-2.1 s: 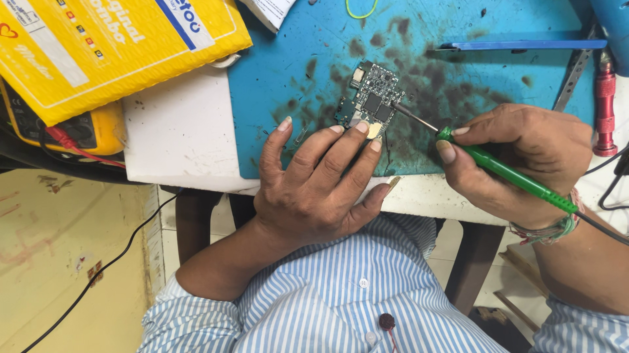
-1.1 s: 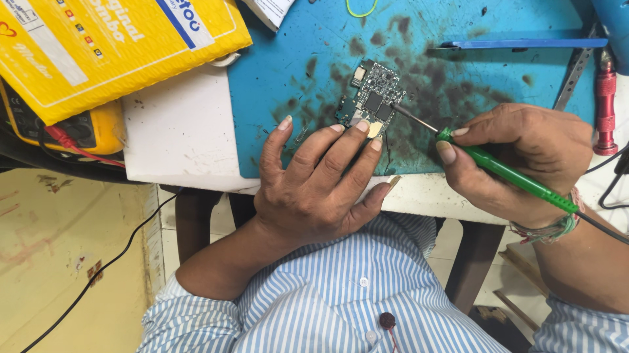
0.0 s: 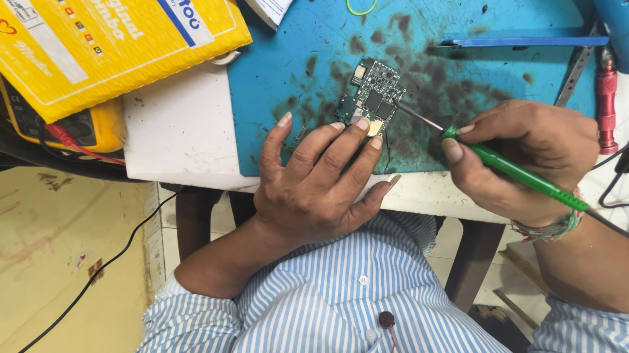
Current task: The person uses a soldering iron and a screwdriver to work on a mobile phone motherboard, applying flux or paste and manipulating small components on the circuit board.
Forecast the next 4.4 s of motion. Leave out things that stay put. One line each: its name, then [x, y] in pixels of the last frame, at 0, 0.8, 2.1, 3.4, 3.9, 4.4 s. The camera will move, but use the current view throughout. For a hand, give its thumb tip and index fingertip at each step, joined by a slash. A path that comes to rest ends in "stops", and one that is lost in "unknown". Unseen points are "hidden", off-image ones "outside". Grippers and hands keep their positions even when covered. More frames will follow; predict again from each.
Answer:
phone motherboard: [372, 98] [376, 112] stops
left hand: [382, 183]/[374, 142] [388, 152]/[369, 71] [387, 148]/[376, 76] stops

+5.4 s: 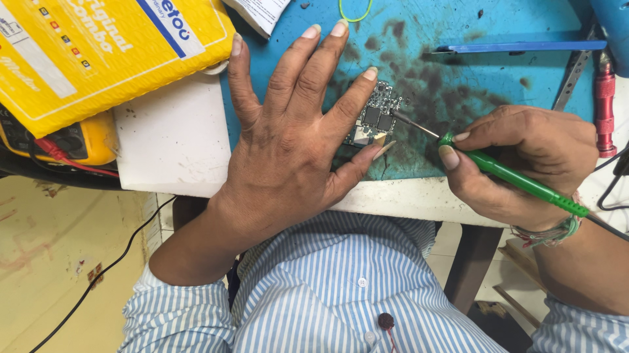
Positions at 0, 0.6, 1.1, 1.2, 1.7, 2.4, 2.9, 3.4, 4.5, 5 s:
green soldering iron: [500, 170] [497, 171] [498, 170] [497, 171] [522, 164] stops
right hand: [450, 146]/[471, 140] [451, 147]/[471, 139] [449, 148]/[469, 139] [449, 149]/[469, 142] [471, 139]/[490, 133] stops

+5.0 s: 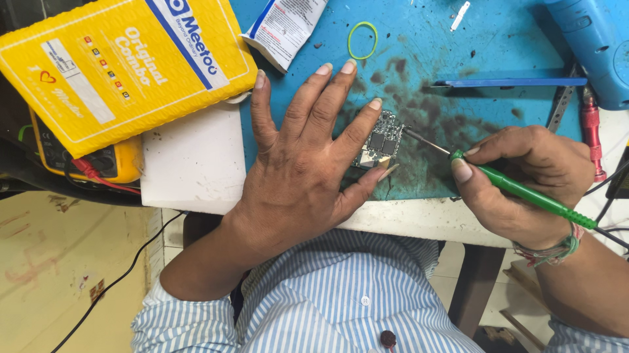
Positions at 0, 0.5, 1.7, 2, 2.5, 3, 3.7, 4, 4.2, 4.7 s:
green soldering iron: [509, 184] [506, 184] [507, 183] [509, 185] [532, 170] [579, 149] [501, 197] [493, 194] stops
right hand: [464, 163]/[481, 156] [462, 162]/[479, 156] [461, 164]/[479, 157] [462, 164]/[480, 157] [491, 147]/[504, 143] [514, 132]/[525, 120] [450, 175]/[468, 172] [442, 174]/[460, 171] stops

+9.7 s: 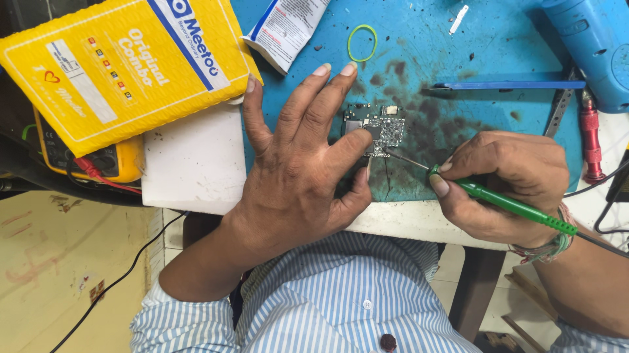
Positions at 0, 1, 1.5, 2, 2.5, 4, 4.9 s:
green soldering iron: [488, 195] [489, 194] [487, 194] [505, 193] [497, 191] [494, 192] [494, 196]
right hand: [439, 177]/[455, 170] [439, 177]/[455, 171] [437, 177]/[454, 171] [450, 170]/[467, 165] [447, 171]/[463, 168] [445, 171]/[461, 168] [444, 176]/[460, 171]

